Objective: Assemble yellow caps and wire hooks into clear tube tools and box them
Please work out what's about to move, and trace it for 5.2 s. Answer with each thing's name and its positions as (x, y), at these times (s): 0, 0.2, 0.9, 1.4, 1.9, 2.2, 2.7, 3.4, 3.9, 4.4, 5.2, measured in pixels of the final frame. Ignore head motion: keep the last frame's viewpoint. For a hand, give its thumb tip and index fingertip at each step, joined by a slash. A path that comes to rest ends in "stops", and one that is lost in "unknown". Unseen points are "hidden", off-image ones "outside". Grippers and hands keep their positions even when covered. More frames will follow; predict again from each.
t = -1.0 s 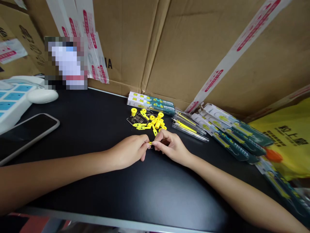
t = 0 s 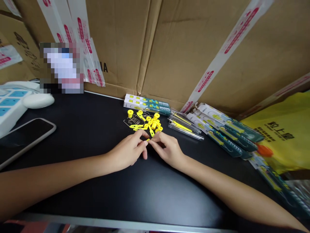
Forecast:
yellow plunger rod with cap and spring: (148, 140) (150, 140) (136, 137) (144, 128) (139, 120) (138, 126) (135, 137) (134, 141) (133, 144) (130, 143) hidden
metal wire hook: hidden hidden hidden (148, 145) (144, 142) (132, 144) (124, 158) (124, 164) (120, 166) (114, 165) (110, 173)
flat yellow slotted connector: (151, 131) (151, 131) (151, 131) (151, 131) (151, 131) (151, 131) (151, 131) (152, 132) (151, 134) (152, 143) (153, 135)
left hand: (150, 141)/(149, 142) (151, 140)/(150, 142) (148, 123)/(158, 130) (146, 117)/(149, 120) (139, 105)/(144, 106) (144, 112)/(149, 113) (146, 124)/(147, 122) (144, 131)/(144, 127) (144, 134)/(145, 130) (144, 133)/(144, 133) (149, 136)/(142, 147)
right hand: (150, 142)/(153, 147) (152, 144)/(152, 149) (154, 140)/(153, 139) (147, 144)/(146, 148) (144, 148)/(142, 153) (145, 146)/(141, 142) (167, 119)/(163, 121) (153, 138)/(154, 136) (154, 140)/(150, 138) (153, 144)/(154, 147) (155, 133)/(152, 141)

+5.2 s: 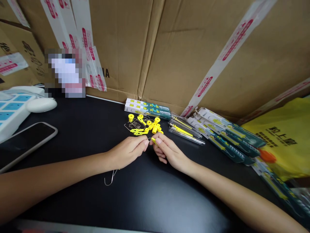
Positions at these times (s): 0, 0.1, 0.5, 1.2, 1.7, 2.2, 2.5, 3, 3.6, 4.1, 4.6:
flat yellow slotted connector: (154, 140) (153, 141) (152, 141) (151, 142) (152, 142) (154, 147) stops
right hand: (156, 138)/(152, 146) (155, 140)/(152, 147) (154, 140)/(152, 147) (152, 143)/(153, 148) stops

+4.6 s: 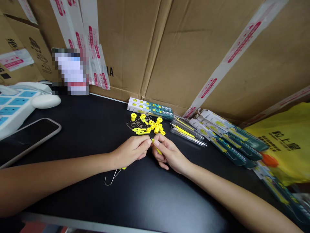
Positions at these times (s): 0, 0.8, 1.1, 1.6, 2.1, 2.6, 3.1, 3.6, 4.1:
yellow plunger rod with cap and spring: (135, 155) (135, 155) (135, 155) (135, 155) (134, 156) (135, 158) (135, 160) (138, 163) (143, 152)
metal wire hook: (112, 179) (112, 178) (112, 179) (112, 179) (112, 179) (111, 178) (106, 177) (112, 177) (128, 179)
flat yellow slotted connector: (157, 148) (157, 148) (156, 149) (157, 149) (156, 150) (155, 144) (158, 145) (163, 142) (153, 126)
left hand: (153, 141)/(145, 152) (152, 140)/(145, 150) (152, 140)/(146, 151) (153, 140)/(145, 151) (153, 140)/(146, 152) (153, 140)/(146, 154) (155, 143)/(148, 157) (159, 146)/(159, 159) (154, 137)/(156, 139)
right hand: (154, 141)/(156, 147) (153, 141)/(156, 147) (153, 142)/(156, 148) (153, 141)/(156, 146) (153, 143)/(155, 148) (151, 147)/(157, 149) (159, 145)/(160, 149) (159, 140)/(161, 142) (161, 137)/(158, 127)

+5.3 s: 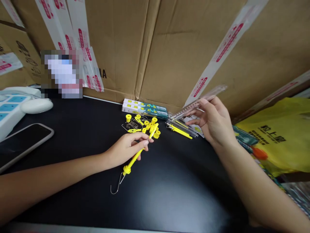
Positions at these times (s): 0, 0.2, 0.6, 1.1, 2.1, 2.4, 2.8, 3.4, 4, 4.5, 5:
yellow plunger rod with cap and spring: (136, 156) (135, 159) (135, 160) (134, 160) (132, 154) (131, 154) (131, 154) (131, 154) (133, 150) (143, 142) (142, 142)
metal wire hook: (117, 185) (115, 186) (114, 186) (113, 186) (113, 177) (113, 176) (113, 177) (112, 177) (117, 169) stops
flat yellow slotted connector: (154, 131) (156, 134) (157, 134) (155, 134) (158, 132) (157, 132) (157, 132) (158, 132) (160, 130) (163, 128) (163, 128)
clear plastic tube: (196, 105) (184, 110) (177, 114) (170, 120) (170, 120) (170, 120) (171, 120) (168, 124) stops
left hand: (149, 142)/(152, 143) (150, 145)/(154, 147) (150, 146)/(154, 148) (151, 146)/(148, 143) (149, 140)/(139, 138) (149, 140)/(139, 138) (148, 140)/(139, 139) (150, 141)/(138, 137) (146, 144)/(142, 136) (147, 141)/(141, 144) (143, 140)/(141, 141)
right hand: (198, 100)/(201, 103) (187, 104)/(189, 109) (179, 110)/(180, 114) (171, 118)/(172, 120) (172, 117)/(173, 119) (172, 117)/(174, 120) (174, 115)/(176, 118) (167, 123)/(163, 122) (170, 122)/(165, 121) (172, 119)/(168, 119) (171, 121)/(167, 122)

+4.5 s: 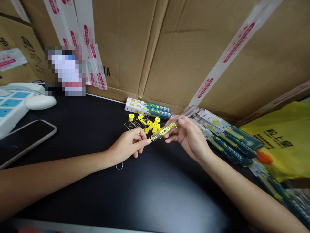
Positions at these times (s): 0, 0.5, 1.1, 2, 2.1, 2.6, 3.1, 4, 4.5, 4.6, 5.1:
yellow plunger rod with cap and spring: (146, 142) (145, 142) (143, 139) (147, 146) (147, 146) (152, 140) (159, 137) (164, 136) (162, 137) stops
metal wire hook: (120, 166) (119, 166) (120, 167) (121, 168) (122, 167) (135, 157) hidden hidden hidden hidden hidden
flat yellow slotted connector: (167, 129) (168, 128) (169, 128) (176, 131) (177, 129) (183, 121) (187, 119) (193, 116) (198, 116) stops
clear plastic tube: (174, 124) (174, 124) (176, 124) (166, 137) (167, 136) (173, 128) (177, 126) (180, 125) (178, 128) stops
left hand: (150, 141)/(144, 143) (146, 140)/(145, 141) (149, 140)/(148, 141) (146, 135)/(148, 136) (146, 140)/(150, 137) (146, 152)/(155, 133) (153, 147)/(152, 135) (153, 148)/(151, 153) (149, 145)/(146, 150) stops
right hand: (177, 119)/(173, 120) (176, 122)/(172, 122) (177, 120)/(176, 124) (163, 138)/(161, 136) (165, 134)/(163, 135) (174, 121)/(174, 124) (174, 123)/(174, 125) (180, 120)/(180, 122) (174, 126)/(175, 125) (174, 126)/(175, 125) (172, 128)/(174, 127)

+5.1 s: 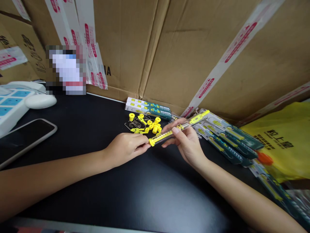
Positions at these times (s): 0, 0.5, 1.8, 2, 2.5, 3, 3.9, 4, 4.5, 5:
yellow plunger rod with cap and spring: (162, 137) (161, 138) (150, 129) (144, 121) (134, 113) (136, 116) (135, 116) (135, 116) (135, 117) (136, 119)
flat yellow slotted connector: (199, 117) (193, 120) (185, 129) (175, 124) (168, 115) (169, 121) (164, 121) (163, 121) (162, 122) (163, 125)
clear plastic tube: (177, 129) (175, 131) (165, 129) (157, 122) (147, 114) (149, 118) (146, 118) (145, 118) (145, 119) (146, 122)
left hand: (148, 145)/(145, 150) (148, 147)/(145, 151) (144, 125)/(141, 133) (135, 117)/(131, 124) (129, 107)/(122, 116) (132, 109)/(125, 119) (131, 109)/(123, 118) (131, 109)/(123, 118) (131, 110)/(123, 119) (132, 112)/(125, 120)
right hand: (172, 128)/(174, 127) (169, 130)/(171, 130) (165, 133)/(165, 126) (168, 129)/(168, 125) (150, 130)/(148, 129) (139, 126)/(138, 126) (171, 128)/(176, 125) (173, 126)/(178, 123) (171, 127)/(176, 124) (168, 129)/(171, 127)

